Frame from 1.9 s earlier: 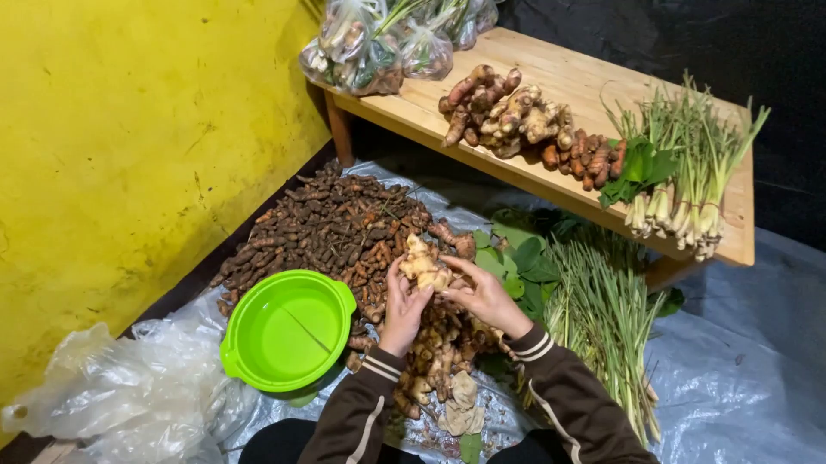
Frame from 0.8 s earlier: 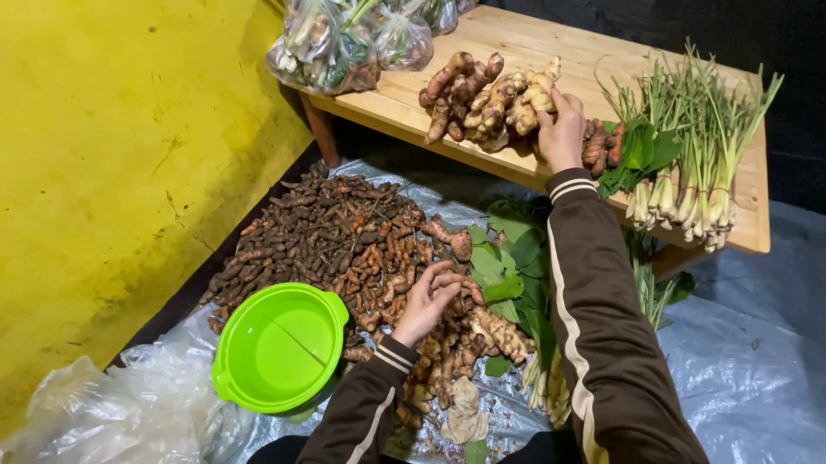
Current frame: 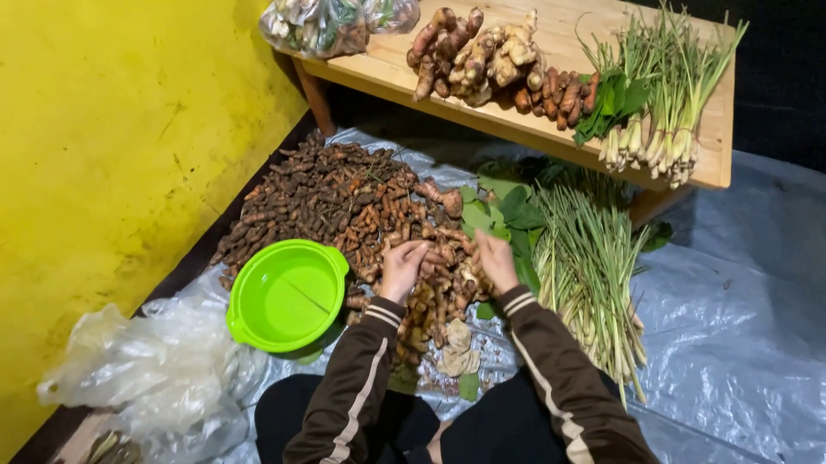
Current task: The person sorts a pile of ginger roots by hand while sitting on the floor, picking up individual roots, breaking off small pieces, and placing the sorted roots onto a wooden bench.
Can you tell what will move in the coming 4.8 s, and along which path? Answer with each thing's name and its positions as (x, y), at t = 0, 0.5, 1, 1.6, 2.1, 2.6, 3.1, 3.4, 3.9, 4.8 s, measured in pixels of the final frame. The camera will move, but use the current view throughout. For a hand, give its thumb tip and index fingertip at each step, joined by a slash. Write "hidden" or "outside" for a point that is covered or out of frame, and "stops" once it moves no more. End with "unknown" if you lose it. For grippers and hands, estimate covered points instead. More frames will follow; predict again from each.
beige wiping cloth: (457, 351) (457, 351) (464, 324) (449, 335) (459, 332) (434, 304) (434, 322) (464, 317) (445, 325) (419, 322)
reddish-brown branched ginger root: hidden hidden hidden (412, 250) (410, 277) (401, 332) (407, 355) (415, 352) (417, 351) (404, 345)
left hand: (430, 244)/(434, 241) (387, 327)/(394, 325) (414, 292)/(411, 291) (429, 250)/(417, 235) (423, 281)/(412, 269) (417, 337)/(403, 324) (421, 367)/(411, 348) (420, 362)/(404, 344) (405, 337)/(419, 346) (382, 319)/(396, 328)
right hand: (479, 233)/(471, 250) (455, 329)/(461, 328) (487, 309)/(482, 298) (464, 330)/(463, 318) (471, 318)/(468, 311) (437, 310)/(444, 300) (441, 317)/(436, 322) (472, 308)/(462, 312) (447, 306)/(441, 314) (433, 313)/(428, 292)

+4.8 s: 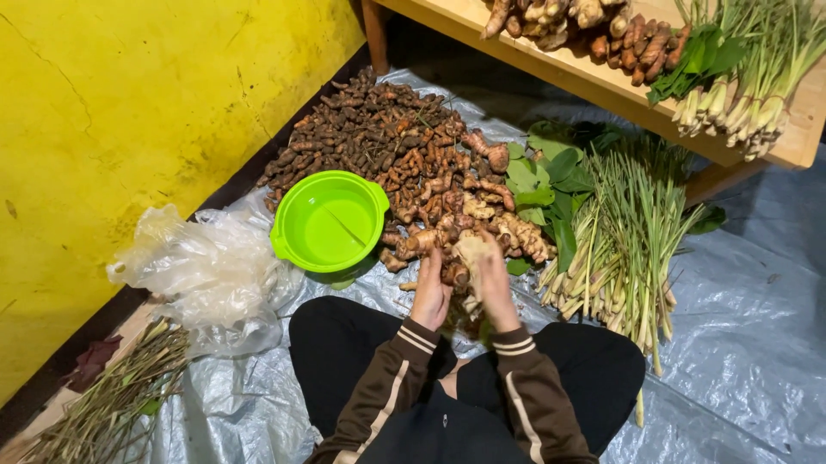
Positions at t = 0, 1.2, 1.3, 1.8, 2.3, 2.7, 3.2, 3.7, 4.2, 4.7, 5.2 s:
beige wiping cloth: (470, 255) (488, 256) (482, 260) (510, 277) (507, 254) (504, 283) (491, 278) (484, 269) (482, 267) (482, 264) (476, 268)
reddish-brown branched ginger root: (453, 275) (458, 277) (460, 278) (445, 275) (423, 283) (430, 274) (443, 285) (443, 287) (445, 286) (454, 287) (452, 288)
left hand: (435, 246)/(446, 258) (448, 264)/(460, 267) (453, 270)/(462, 272) (447, 278)/(446, 279) (438, 293)/(432, 293) (448, 275)/(439, 271) (456, 286)/(449, 279) (456, 293)/(449, 281) (460, 296)/(449, 280) (475, 306)/(451, 281) (466, 312)/(450, 284)
right hand: (487, 248)/(481, 229) (482, 247)/(480, 244) (483, 249)/(482, 254) (503, 262)/(508, 265) (492, 244)/(506, 243) (505, 252)/(510, 243) (488, 256)/(488, 245) (481, 263)/(496, 235) (475, 261)/(475, 255) (490, 261)/(488, 274) (479, 264)/(474, 256)

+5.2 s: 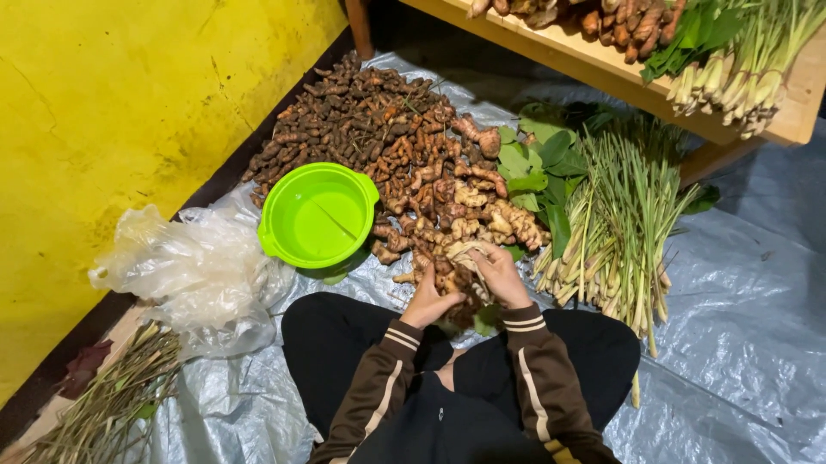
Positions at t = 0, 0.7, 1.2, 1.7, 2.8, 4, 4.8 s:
beige wiping cloth: (470, 254) (454, 251) (481, 241) (469, 247) (466, 273) (480, 273) (480, 281)
reddish-brown branched ginger root: (447, 275) (441, 273) (442, 278) (436, 280) (440, 273) (436, 273) (443, 258)
left hand: (461, 298)/(444, 270) (463, 286)/(461, 291) (436, 278)/(454, 275) (428, 280)/(447, 273) (455, 282)/(457, 290) (419, 272)/(433, 263) (449, 270)/(443, 264)
right hand: (472, 249)/(467, 241) (460, 247)/(459, 245) (490, 245)/(487, 225) (472, 248)/(468, 249) (468, 243)/(463, 243) (484, 237)/(471, 243) (475, 263)/(468, 252)

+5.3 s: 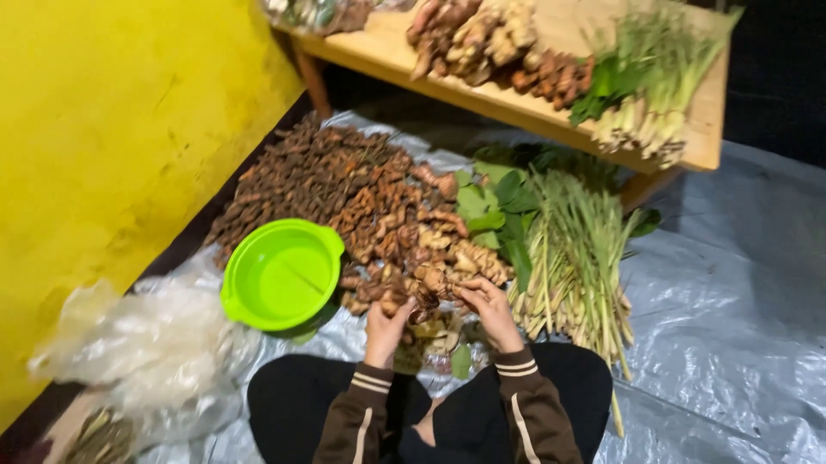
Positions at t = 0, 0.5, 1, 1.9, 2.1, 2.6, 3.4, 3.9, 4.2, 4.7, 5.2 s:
reddish-brown branched ginger root: (423, 289) (469, 245) (529, 163) (588, 50) (586, 55) (584, 57) (572, 56) stops
small orange turmeric piece: (585, 77) (585, 77) (585, 77) (585, 77) (585, 77) (585, 77) (585, 77) (585, 77) (495, 206) (494, 195) (494, 143)
left hand: (415, 295)/(399, 304) (465, 262)/(470, 234) (510, 175)/(523, 148) (502, 92)/(504, 77) (496, 114)/(498, 99) (460, 198)/(460, 181) (382, 305)/(379, 295) (408, 287)/(407, 278) (419, 267)/(419, 260) (428, 256)/(427, 251) (499, 150)/(491, 142)
right hand: (463, 289)/(460, 282) (513, 257)/(507, 246) (556, 162)/(561, 154) (566, 45)/(576, 42) (582, 51)/(589, 41) (582, 70)/(584, 60) (459, 314)/(459, 315) (494, 232)/(494, 224) (491, 228)/(490, 215) (489, 208)/(490, 195) (490, 163)/(503, 147)

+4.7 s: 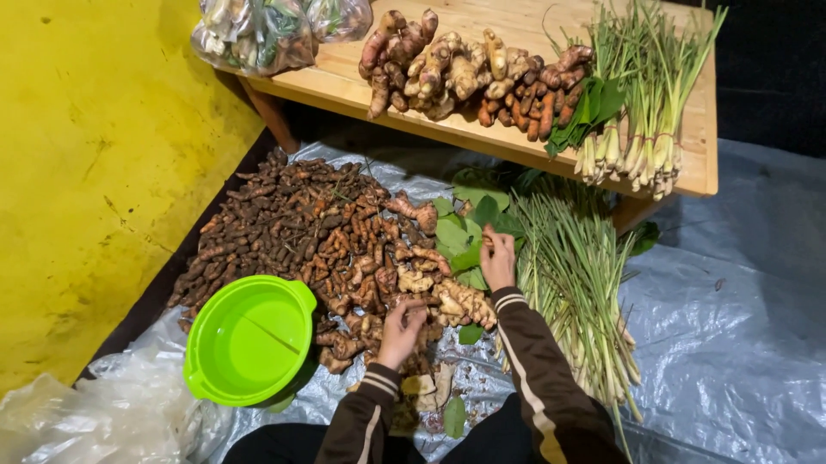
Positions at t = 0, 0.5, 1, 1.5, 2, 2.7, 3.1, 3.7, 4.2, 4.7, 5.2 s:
beige wiping cloth: (429, 385) (429, 385) (429, 385) (429, 385) (429, 385) (421, 401) (428, 392) (420, 349) (407, 363) (425, 356) (440, 338)
small orange turmeric piece: (489, 238) (484, 187) (551, 102) (543, 123) stops
brown knobby ginger root: hidden hidden hidden hidden hidden (378, 348) (388, 323) (379, 370) (386, 393) (394, 392) (382, 379)
left hand: (421, 311)/(420, 303) (491, 193)/(481, 182) (481, 205)/(482, 199) (426, 280)/(427, 270) (374, 364)/(375, 354) (391, 343)/(382, 338) (396, 317)/(390, 313) (386, 370)/(379, 355) (394, 399)/(387, 376) (405, 396)/(402, 376) (383, 383)/(370, 360)
right hand: (486, 246)/(485, 232) (481, 212)/(495, 192) (543, 114)/(564, 93) (501, 209)/(501, 199) (429, 403)/(435, 400) (432, 402)/(439, 399) (450, 377)/(445, 376) (428, 335)/(429, 324) (404, 334)/(402, 333) (438, 323)/(439, 317) (456, 335)/(457, 331)

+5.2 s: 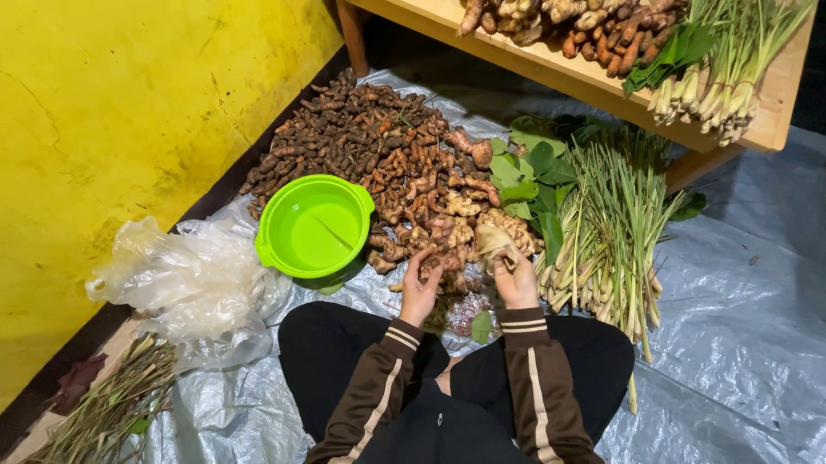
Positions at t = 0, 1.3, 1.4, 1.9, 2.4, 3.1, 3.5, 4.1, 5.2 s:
beige wiping cloth: (494, 244) (498, 250) (488, 248) (460, 267) (421, 210) (476, 240) (482, 258) (475, 260) (462, 269)
brown knobby ginger root: (440, 264) (443, 261) (444, 264) (426, 277) (404, 288) (405, 264) (428, 273) stops
left hand: (441, 267)/(431, 247) (430, 256)/(429, 257) (429, 257)/(430, 255) (399, 271)/(408, 270) (404, 277)/(396, 271) (412, 247)/(402, 247) (441, 266)/(428, 270) (451, 272)/(435, 284) (452, 281)/(441, 276)
right hand: (508, 245)/(509, 242) (516, 262)/(523, 251) (497, 250)/(496, 239) (465, 266)/(463, 253) (414, 212)/(417, 201) (478, 224)/(481, 213) (486, 245)/(484, 237) (475, 246)/(474, 249) (448, 264)/(452, 246)

